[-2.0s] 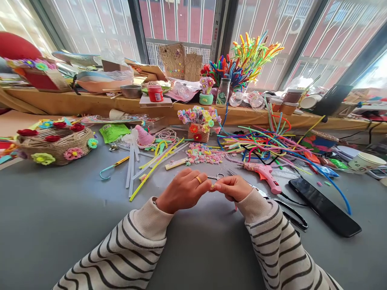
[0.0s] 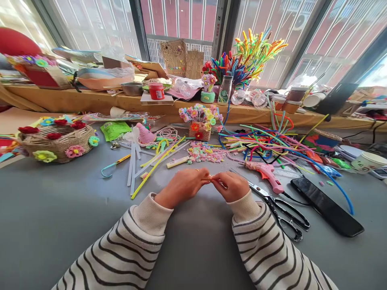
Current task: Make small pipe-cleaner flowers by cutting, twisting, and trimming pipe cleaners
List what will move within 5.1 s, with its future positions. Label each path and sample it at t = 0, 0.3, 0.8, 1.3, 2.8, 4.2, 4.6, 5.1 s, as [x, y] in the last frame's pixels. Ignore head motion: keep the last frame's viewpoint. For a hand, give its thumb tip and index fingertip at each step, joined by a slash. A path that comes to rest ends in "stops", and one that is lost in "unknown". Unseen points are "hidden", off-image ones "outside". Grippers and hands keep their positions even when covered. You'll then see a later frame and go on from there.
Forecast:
large black-handled scissors: [271, 201] [271, 201] [271, 201] [271, 201] [271, 201] [271, 201] [272, 203] [270, 218]
pink and yellow pipe-cleaner bundle: [210, 178] [210, 178] [210, 178] [208, 181] [213, 176] [208, 151] [210, 155] [208, 156]
left hand: [209, 182]/[206, 178] [208, 181]/[204, 182] [208, 178]/[202, 180] [206, 179]/[203, 188] [207, 179]/[205, 177] [192, 160]/[194, 169] [196, 164]/[199, 161] [194, 163]/[195, 163]
right hand: [213, 178]/[214, 181] [214, 179]/[214, 181] [212, 180]/[211, 179] [212, 182]/[213, 183] [219, 177]/[220, 179] [264, 182]/[263, 179] [285, 219]/[279, 210] [275, 225]/[277, 233]

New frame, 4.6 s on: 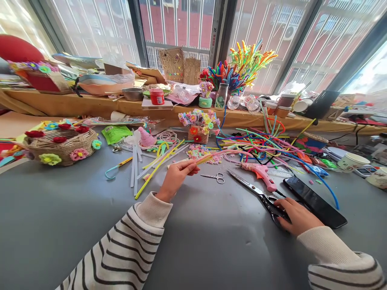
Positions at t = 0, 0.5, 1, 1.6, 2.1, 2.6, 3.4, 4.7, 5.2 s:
large black-handled scissors: [266, 200] [264, 210] [233, 220] [217, 210] [217, 210] [217, 207] [217, 206] [216, 205] [215, 201]
pink and yellow pipe-cleaner bundle: [209, 157] [207, 157] [207, 154] [210, 164] [214, 166] [216, 167] [217, 168] [218, 171] [217, 172]
left hand: [196, 165]/[199, 162] [195, 164]/[195, 164] [192, 161]/[190, 163] [200, 167]/[196, 171] [201, 169]/[199, 177] [203, 170]/[201, 180] [203, 170]/[201, 180] [205, 171]/[202, 181] [205, 174]/[202, 184]
right hand: [279, 216]/[274, 208] [270, 220]/[272, 228] [247, 248]/[238, 246] [222, 229]/[218, 232] [214, 229]/[215, 232] [219, 220]/[214, 223] [211, 230]/[219, 227] [214, 221]/[221, 224] [223, 222]/[223, 224]

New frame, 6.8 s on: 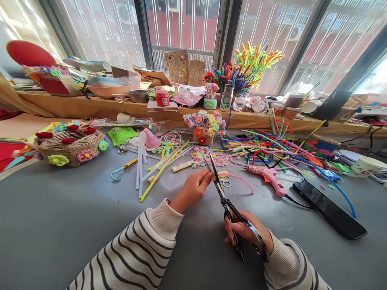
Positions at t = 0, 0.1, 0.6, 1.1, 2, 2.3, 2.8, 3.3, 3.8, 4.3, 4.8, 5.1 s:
large black-handled scissors: [227, 205] [227, 206] [229, 206] [230, 209] [233, 214] [233, 211] [234, 214] [234, 212] [245, 204] [253, 199] [270, 194] [276, 207]
pink and yellow pipe-cleaner bundle: [225, 175] [225, 175] [220, 172] [222, 174] [224, 177] [224, 177] [224, 177] [225, 190] [225, 190] [226, 189] [210, 164] [207, 160]
left hand: [213, 175]/[209, 186] [213, 175]/[209, 185] [214, 176]/[214, 184] [212, 173]/[210, 185] [215, 175]/[209, 186] [215, 177]/[209, 188] [216, 176]/[208, 188] [206, 169]/[203, 180] [197, 154]/[198, 157] [231, 201]/[227, 190] [209, 166]/[211, 166] [203, 161]/[205, 156]
right hand: [233, 225]/[233, 231] [231, 228]/[232, 231] [239, 224]/[235, 228] [236, 230]/[235, 231] [235, 237]/[238, 238] [248, 236]/[239, 237] [235, 238]/[240, 239] [233, 231]/[239, 238] [242, 215]/[245, 229] [250, 207]/[251, 223] [259, 206]/[259, 209] [277, 218]/[279, 216]

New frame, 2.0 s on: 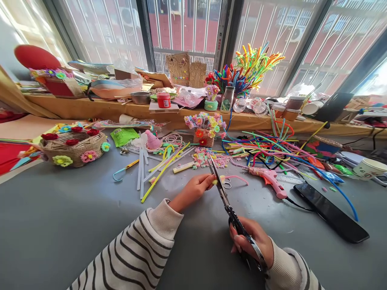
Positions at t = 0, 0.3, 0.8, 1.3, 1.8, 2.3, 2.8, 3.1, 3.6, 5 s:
large black-handled scissors: [233, 215] [232, 212] [233, 215] [233, 213] [244, 205] [253, 200] [269, 196] [276, 209] [270, 204] [270, 204]
pink and yellow pipe-cleaner bundle: [224, 179] [224, 179] [224, 179] [225, 191] [225, 191] [226, 191] [210, 165] [207, 161] [209, 163] [214, 182]
left hand: [215, 176]/[209, 187] [215, 178]/[209, 189] [216, 178]/[208, 189] [206, 170]/[204, 181] [198, 155]/[198, 158] [231, 202]/[227, 191] [209, 168]/[211, 167] [203, 163]/[206, 157] [204, 165]/[207, 162] [219, 182]/[219, 180]
right hand: [234, 239]/[237, 239] [247, 237]/[238, 238] [234, 239]/[239, 240] [232, 232]/[238, 240] [242, 216]/[244, 231] [250, 209]/[251, 225] [258, 207]/[259, 211] [277, 220]/[279, 218] [271, 201]/[270, 199] [217, 177]/[220, 178]

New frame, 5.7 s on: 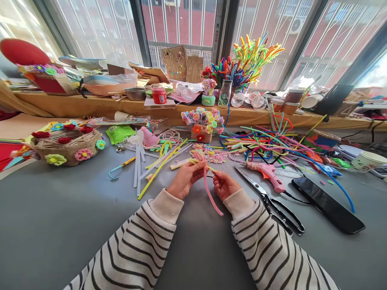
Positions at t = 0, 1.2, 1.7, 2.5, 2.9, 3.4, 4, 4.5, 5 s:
pink and yellow pipe-cleaner bundle: [205, 170] [213, 184] [212, 180] [214, 177] [215, 178] [220, 174] [217, 177] [217, 180] [216, 181]
left hand: [205, 163]/[205, 164] [218, 178]/[217, 179] [218, 176]/[215, 177] [215, 171]/[216, 176] [214, 173]/[213, 172] [214, 173]/[209, 169] [215, 172]/[213, 173] [209, 166]/[214, 168] [212, 170]/[210, 172]
right hand: [216, 173]/[214, 173] [219, 171]/[220, 175] [218, 170]/[219, 176] [218, 172]/[220, 175] [214, 175]/[214, 178] [221, 170]/[222, 172] [217, 173]/[217, 176] [217, 174]/[216, 180] [216, 178]/[216, 180]

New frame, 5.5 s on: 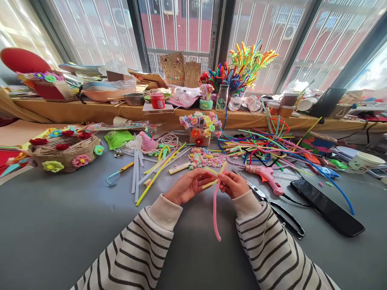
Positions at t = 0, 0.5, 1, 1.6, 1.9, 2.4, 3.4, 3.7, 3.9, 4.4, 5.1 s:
pink and yellow pipe-cleaner bundle: [218, 180] [219, 179] [218, 180] [219, 179] [214, 186] [214, 180] [210, 178] [207, 177] [213, 181] [215, 184] [213, 178]
left hand: [206, 173]/[209, 173] [208, 174]/[208, 176] [214, 180]/[209, 181] [216, 184]/[214, 179] [213, 177]/[212, 180] [208, 172]/[209, 173] [211, 174]/[211, 177] [209, 172]/[209, 177] [217, 182]/[212, 184] [217, 180]/[216, 184] [215, 175]/[213, 179]
right hand: [220, 175]/[220, 178] [221, 173]/[223, 177] [219, 175]/[222, 178] [221, 174]/[223, 177] [214, 181]/[217, 184] [220, 177]/[220, 178] [214, 182]/[217, 186] [217, 178]/[213, 191] [224, 174]/[219, 177] stops

